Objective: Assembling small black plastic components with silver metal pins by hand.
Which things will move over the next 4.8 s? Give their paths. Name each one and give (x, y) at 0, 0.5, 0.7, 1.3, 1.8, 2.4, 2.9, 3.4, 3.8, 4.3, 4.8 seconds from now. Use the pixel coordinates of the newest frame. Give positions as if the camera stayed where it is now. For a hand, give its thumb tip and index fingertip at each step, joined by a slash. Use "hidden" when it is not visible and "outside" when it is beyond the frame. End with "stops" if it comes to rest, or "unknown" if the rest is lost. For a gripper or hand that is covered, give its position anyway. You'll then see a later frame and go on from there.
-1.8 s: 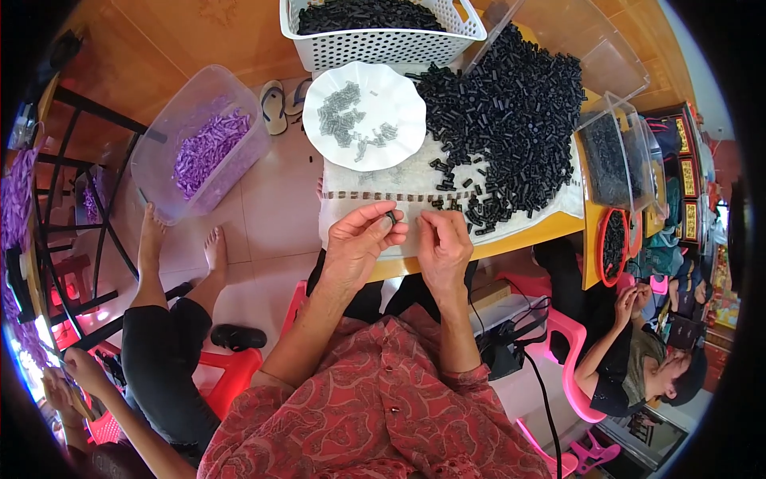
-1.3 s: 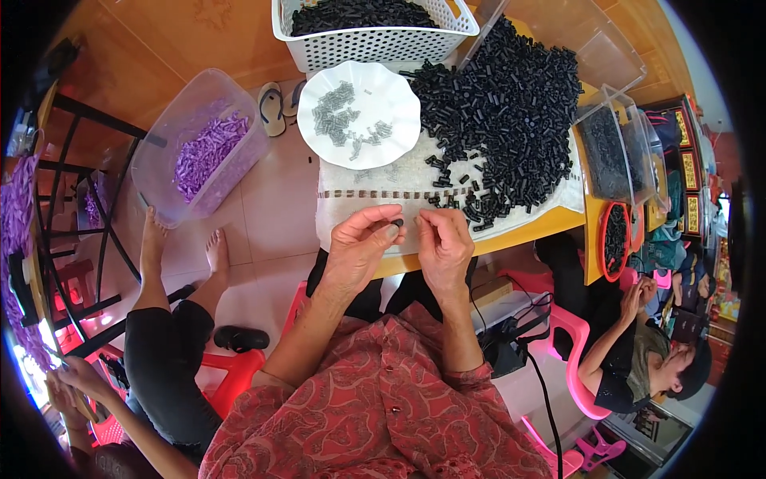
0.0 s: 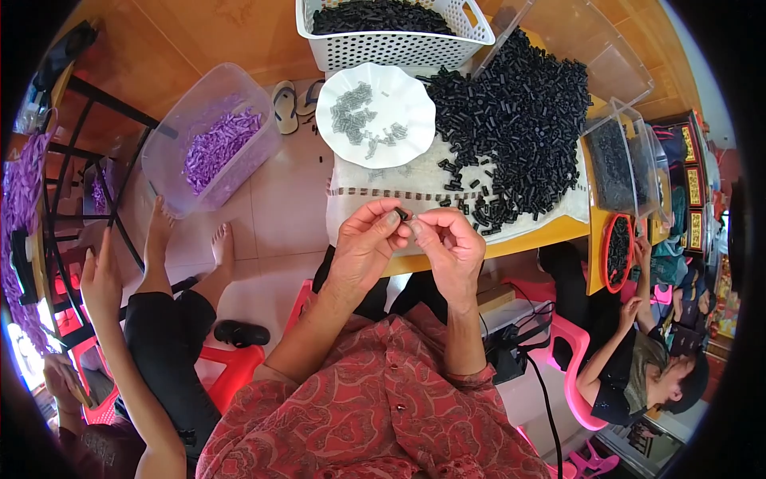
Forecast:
small black plastic shell: (401, 214) (410, 224) (414, 233) (429, 251) (424, 245) (424, 245) (426, 243) (420, 235) (418, 229) stops
small black plastic insert: hidden hidden hidden hidden hidden hidden hidden (444, 203) (451, 211) (442, 230) (428, 240)
left hand: (388, 217)/(395, 202) (398, 227)/(405, 213) (403, 234)/(411, 223) (421, 251)/(429, 243) (414, 241)/(424, 234) (414, 241)/(424, 234) (416, 241)/(425, 232) (410, 234)/(419, 224) (406, 230)/(416, 217) stops
right hand: (420, 226)/(423, 219) (421, 234)/(424, 228) (424, 244)/(428, 241) (434, 259)/(439, 261) (470, 235)/(476, 229) (454, 223)/(458, 216) (449, 213)/(451, 207) (450, 212)/(454, 204) (457, 216)/(454, 205) (447, 239)/(448, 224) (435, 251)/(436, 236)

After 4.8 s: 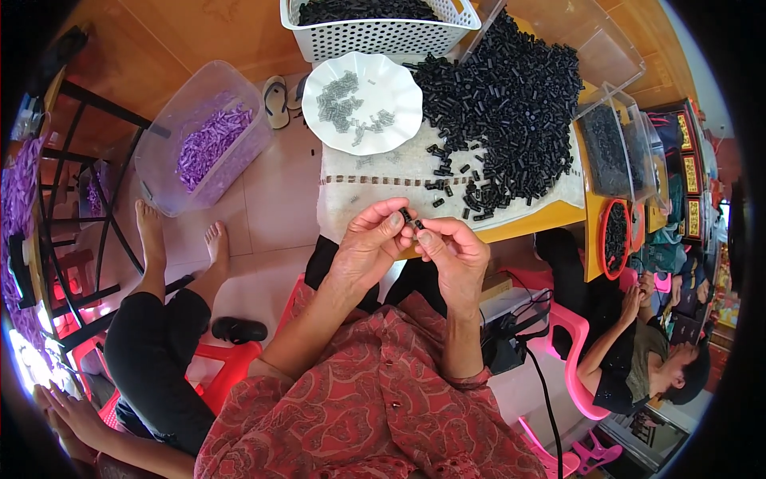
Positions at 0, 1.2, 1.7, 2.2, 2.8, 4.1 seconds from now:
left hand: (392, 217)/(401, 200) (394, 219)/(403, 201) (393, 220)/(400, 204) (398, 220)/(408, 195) (410, 244)/(414, 206) outside
right hand: (425, 236)/(426, 221) (419, 237)/(419, 225) (414, 235)/(416, 225) (407, 238)/(418, 206) (413, 239)/(426, 214) (410, 256)/(411, 249)

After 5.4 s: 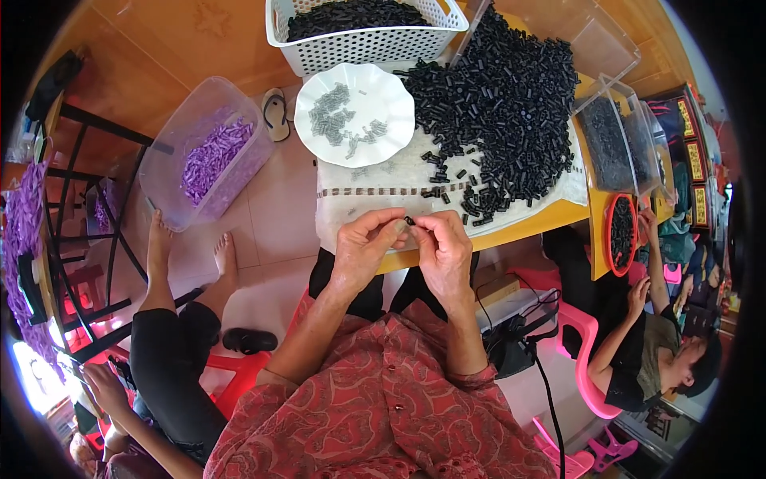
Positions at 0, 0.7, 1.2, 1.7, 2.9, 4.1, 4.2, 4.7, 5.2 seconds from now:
small black plastic shell: (409, 220) (388, 222) (387, 223) (378, 221) (367, 214) (383, 224) stops
left hand: (397, 225)/(402, 213) (376, 218)/(388, 216) (373, 219)/(383, 217) (371, 224)/(379, 210) (358, 218)/(368, 201) (371, 228)/(383, 217) stops
right hand: (420, 228)/(422, 222) (398, 231)/(399, 225) (395, 228)/(395, 223) (399, 200)/(399, 195) (398, 215)/(403, 212) (389, 232)/(397, 235) (388, 233)/(396, 236) (433, 218)/(436, 214) (429, 200)/(440, 202)

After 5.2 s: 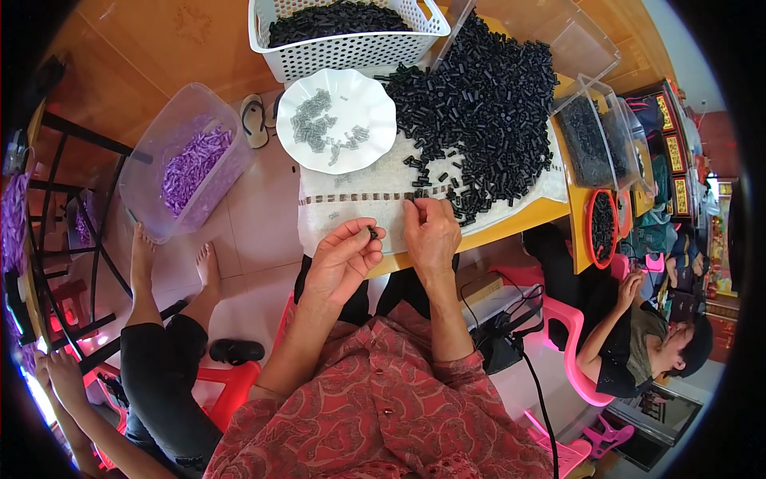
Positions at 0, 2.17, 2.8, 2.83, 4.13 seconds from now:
small black plastic insert: hidden hidden (440, 188) (438, 188) (382, 240)
right hand: (411, 204)/(421, 205) (455, 196)/(460, 195) (444, 194)/(446, 191) (442, 195)/(445, 192) (391, 248)/(388, 237)

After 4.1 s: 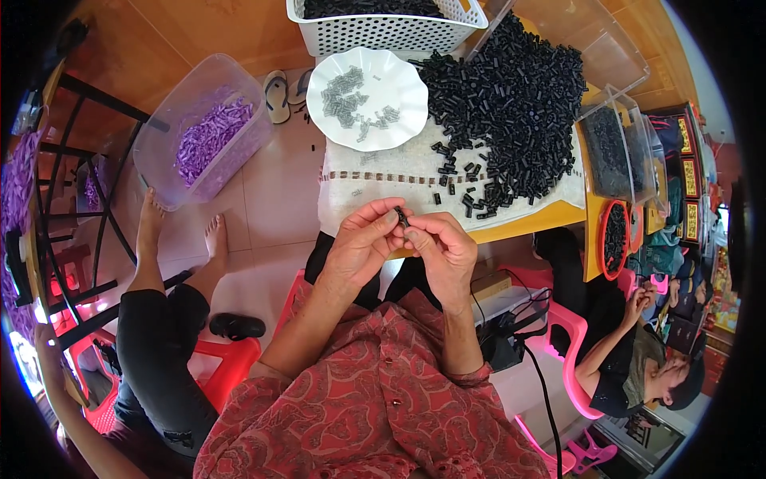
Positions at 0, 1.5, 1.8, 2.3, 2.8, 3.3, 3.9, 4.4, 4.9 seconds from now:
right hand: (413, 232)/(412, 220) (412, 233)/(413, 222) (412, 233)/(414, 222) (408, 233)/(413, 223) (410, 231)/(415, 223) (409, 230)/(414, 222) (409, 228)/(420, 207) (405, 231)/(417, 215) (395, 228)/(409, 227)

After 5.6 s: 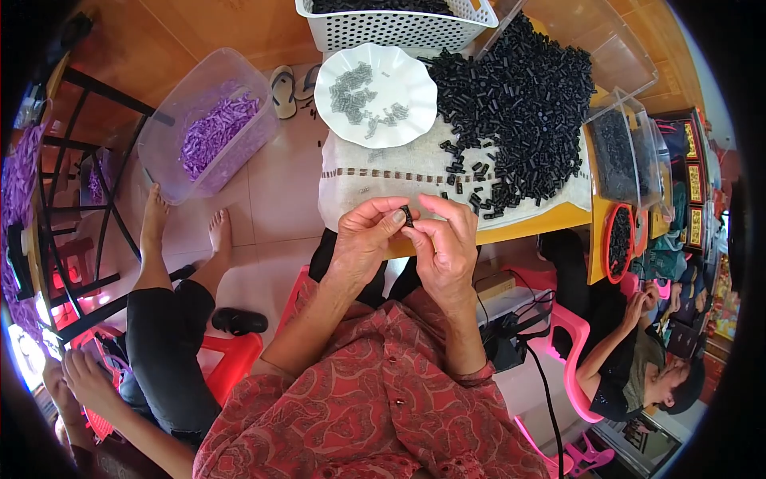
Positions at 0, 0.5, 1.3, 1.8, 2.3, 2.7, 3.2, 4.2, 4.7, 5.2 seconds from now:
small black plastic shell: (407, 216) (409, 218) (415, 221) (420, 222) (395, 195) hidden hidden hidden hidden hidden
small black plastic insert: (409, 220) (410, 221) (416, 222) (421, 223) (396, 196) hidden hidden hidden hidden hidden
left hand: (397, 215)/(405, 200) (399, 217)/(409, 198) (412, 240)/(415, 204) (416, 239)/(420, 205) (388, 196)/(394, 179) outside (522, 151)/(533, 132) (539, 379)/(545, 360) (466, 461)/(470, 443) (230, 466)/(254, 462)
right hand: (413, 228)/(424, 224) (412, 231)/(426, 203) (417, 230)/(428, 211) (420, 230)/(433, 214) (419, 229)/(431, 199) (419, 235)/(423, 218) (506, 275)/(523, 267) (410, 238)/(417, 229) (419, 232)/(426, 225) (422, 233)/(426, 227)

